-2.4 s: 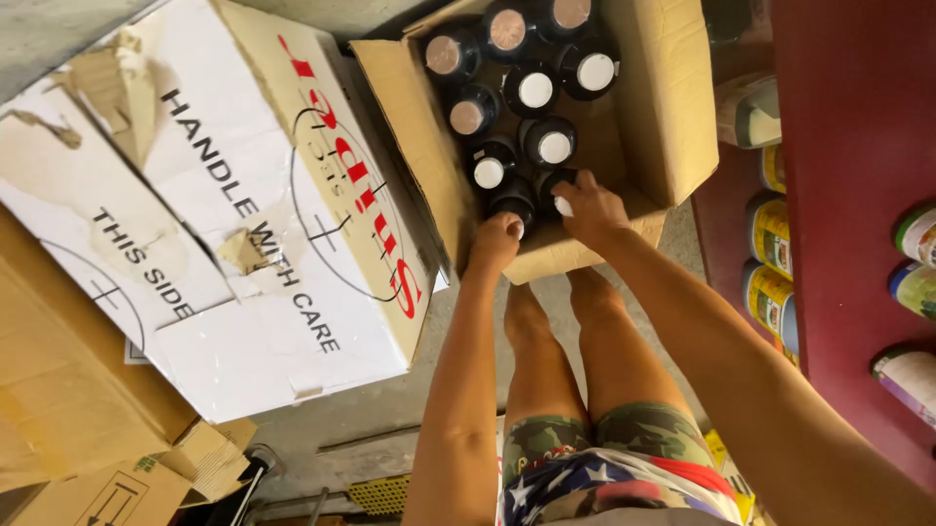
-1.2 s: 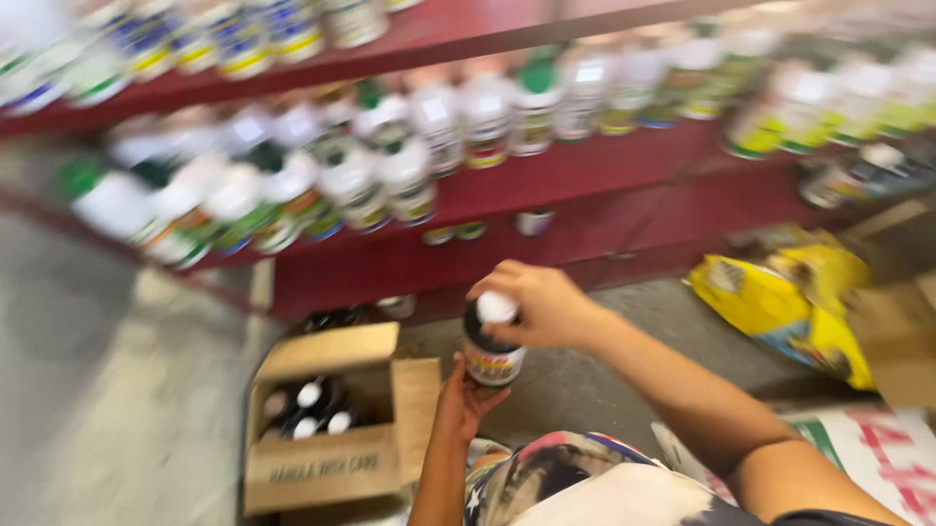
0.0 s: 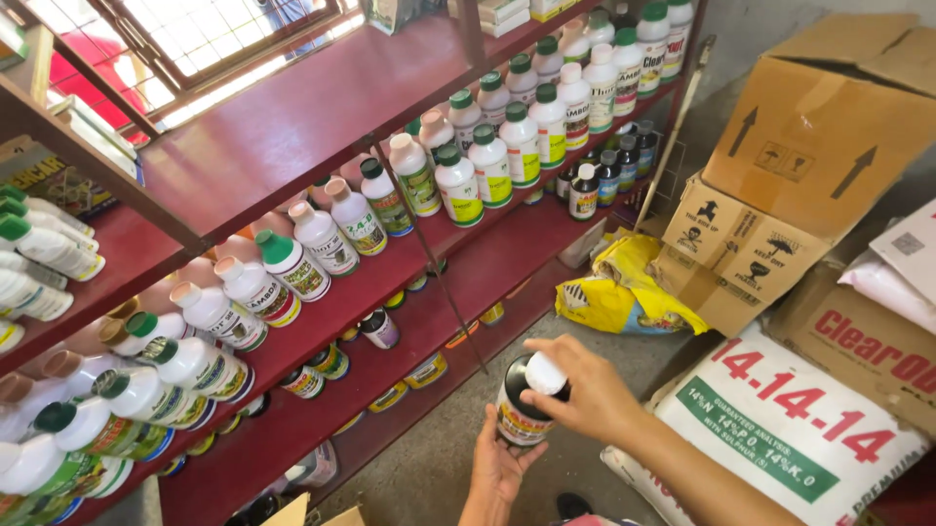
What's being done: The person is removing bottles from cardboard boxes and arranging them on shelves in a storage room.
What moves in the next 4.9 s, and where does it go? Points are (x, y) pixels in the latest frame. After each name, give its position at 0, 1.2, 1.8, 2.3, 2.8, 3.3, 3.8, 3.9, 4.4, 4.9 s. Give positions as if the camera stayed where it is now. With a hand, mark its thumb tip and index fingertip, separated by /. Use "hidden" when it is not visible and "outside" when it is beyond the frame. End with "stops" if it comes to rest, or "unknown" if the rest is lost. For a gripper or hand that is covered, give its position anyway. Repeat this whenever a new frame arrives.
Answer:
dark bottle with white cap and red-yellow lettering: (529, 400) (489, 415) (558, 276) (573, 231) (567, 195) (572, 194) (575, 201) (574, 204) (570, 216) (571, 213)
left hand: (488, 407)/(517, 407) (448, 417)/(475, 413) (518, 288)/(535, 291) (538, 249)/(558, 257) (544, 216)/(560, 218) (550, 209)/(560, 208) (550, 219)/(557, 218) (551, 219)/(557, 218) (571, 215)/(566, 217) (570, 211)/(566, 210)
right hand: (525, 399)/(528, 347) (486, 435)/(497, 383) (577, 263)/(582, 236) (584, 201)/(588, 188) (566, 184)/(568, 166) (566, 182)/(563, 182) (569, 196)/(570, 184) (568, 197)/(571, 190) (593, 147)/(598, 143) (584, 161)/(584, 162)

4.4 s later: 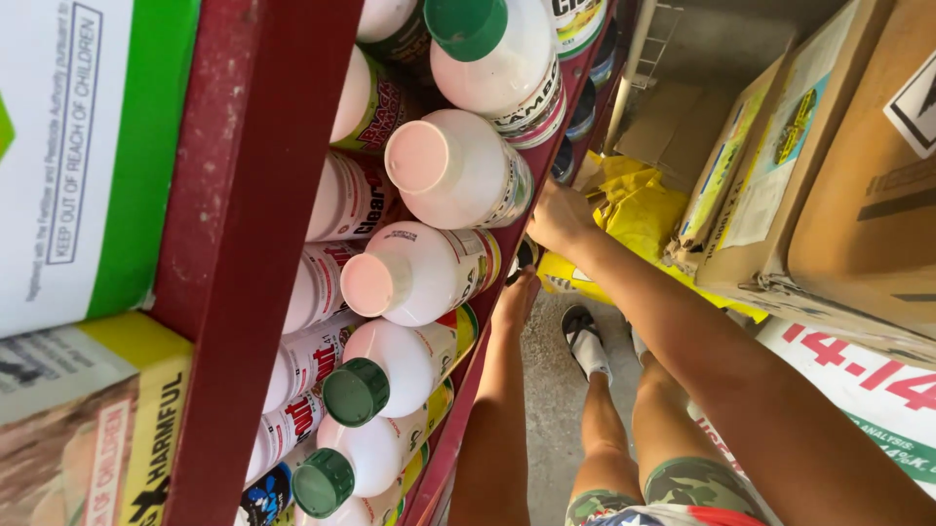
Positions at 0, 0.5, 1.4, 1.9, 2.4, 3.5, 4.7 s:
left hand: (526, 267)/(518, 259) (523, 270)/(514, 257) (536, 328)/(494, 317) (517, 451)/(478, 444) outside outside outside
right hand: (518, 205)/(522, 178) (510, 209)/(507, 196) (562, 363)/(529, 326) (536, 461)/(483, 433) outside outside outside

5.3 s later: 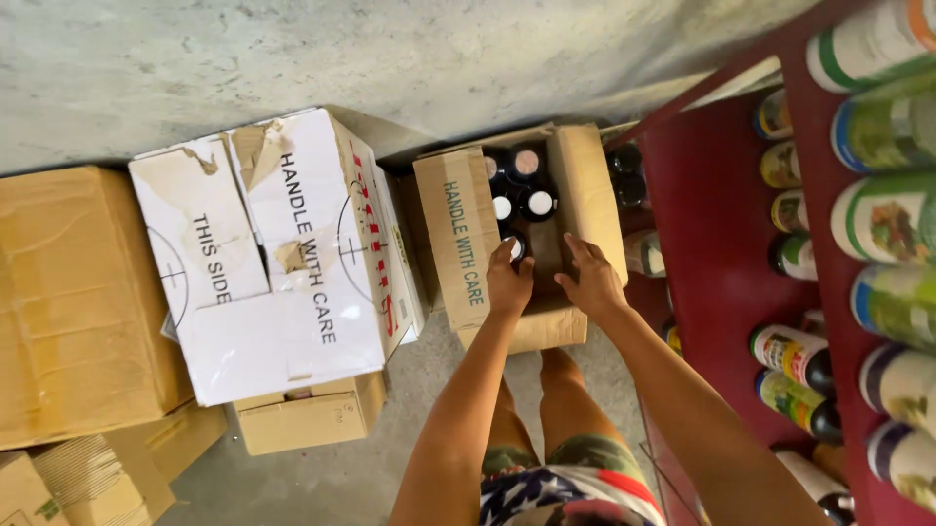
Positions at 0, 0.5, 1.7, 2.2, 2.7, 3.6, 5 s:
dark bottle with white cap and purple-trimmed label: (538, 205) (537, 202) (626, 367) outside outside outside outside
left hand: (530, 257)/(513, 235) (533, 206)/(524, 187) (604, 328)/(602, 335) (665, 512)/(650, 516) outside outside outside
right hand: (559, 276)/(569, 230) (539, 216)/(542, 176) (696, 466)/(736, 425) outside outside outside outside

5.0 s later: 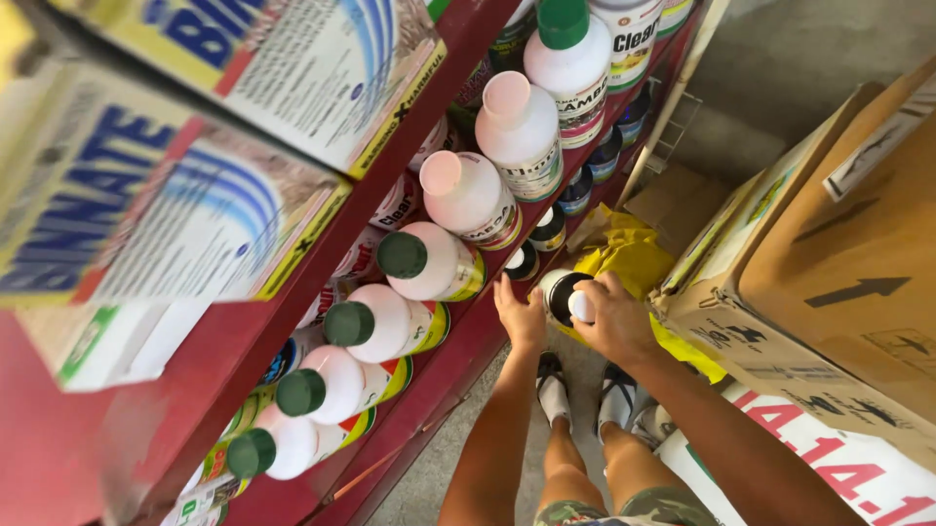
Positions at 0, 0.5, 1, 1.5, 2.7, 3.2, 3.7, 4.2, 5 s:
dark bottle with white cap and red-yellow lettering: (521, 262) (523, 275) (508, 308) hidden (531, 266) (516, 278) (516, 278) (516, 278) hidden
dark bottle with white cap and purple-trimmed label: (566, 297) (552, 274) hidden hidden hidden hidden hidden hidden hidden
left hand: (536, 288)/(502, 274) (519, 290)/(513, 289) (502, 314)/(491, 312) (511, 301)/(504, 293) (538, 269)/(513, 263) (547, 379)/(499, 354) (490, 488)/(439, 477) outside outside
right hand: (574, 319)/(579, 287) (559, 283)/(555, 259) (496, 272)/(492, 248) (464, 239)/(459, 213) (548, 267)/(541, 238) (556, 403)/(541, 360) (503, 513)/(476, 467) outside outside

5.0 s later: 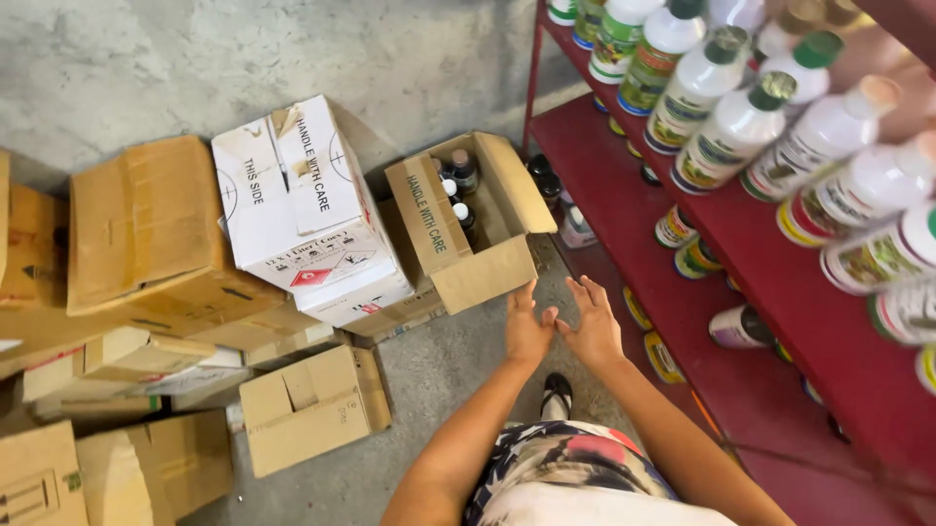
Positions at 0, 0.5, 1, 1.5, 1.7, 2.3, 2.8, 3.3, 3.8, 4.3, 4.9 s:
dark bottle with green 2,4-D Ester label: (462, 216) (462, 216) (462, 216) (462, 216) (462, 216) (462, 216) (462, 216) (462, 216) (458, 219) (454, 222) (476, 196)
open brown cardboard box with green lettering: (468, 219) (468, 219) (468, 219) (468, 219) (468, 219) (462, 199) (471, 212) (471, 206) (478, 209) (477, 219) (477, 219)
left hand: (553, 309)/(532, 276) (499, 241)/(480, 218) (472, 198)/(459, 182) (466, 211)/(463, 206) (469, 223)/(459, 222) (422, 212)/(392, 204) (422, 262)/(428, 268) (439, 288)/(445, 291) (421, 262)/(412, 262) (424, 233)/(413, 217) (436, 207)/(450, 206)
right hand: (557, 328)/(570, 280) (508, 243)/(516, 204) (474, 195)/(477, 163) (465, 195)/(463, 173) (467, 206)/(463, 187) (399, 208)/(406, 207) (414, 204)/(422, 205) (370, 233)/(359, 222) (407, 218)/(395, 209) (453, 213)/(436, 205) (461, 142)/(465, 135)

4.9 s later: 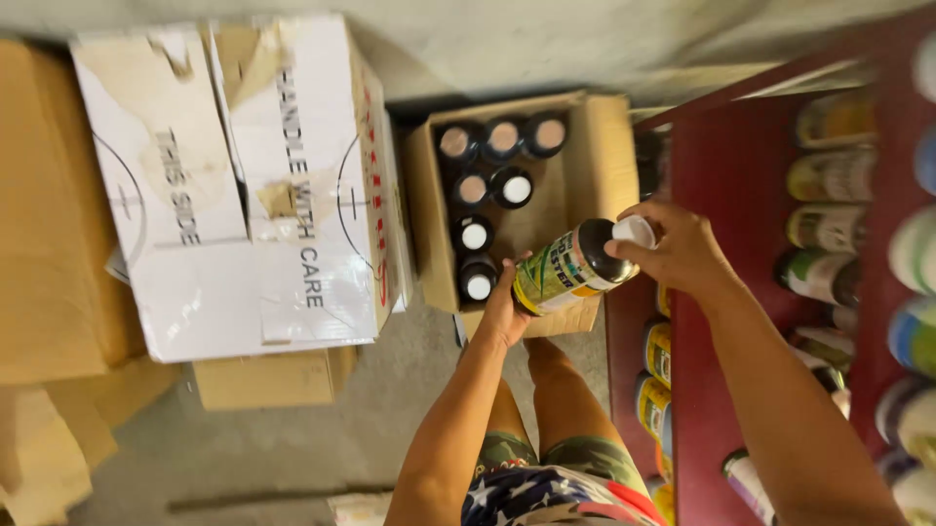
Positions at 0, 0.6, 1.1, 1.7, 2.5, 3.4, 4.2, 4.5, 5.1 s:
dark bottle with green 2,4-D Ester label: (575, 266) (753, 504) outside outside outside outside outside outside outside
left hand: (509, 263)/(529, 256) (643, 470)/(660, 451) outside outside outside outside outside outside outside
right hand: (612, 250)/(622, 224) outside outside outside outside outside outside outside outside

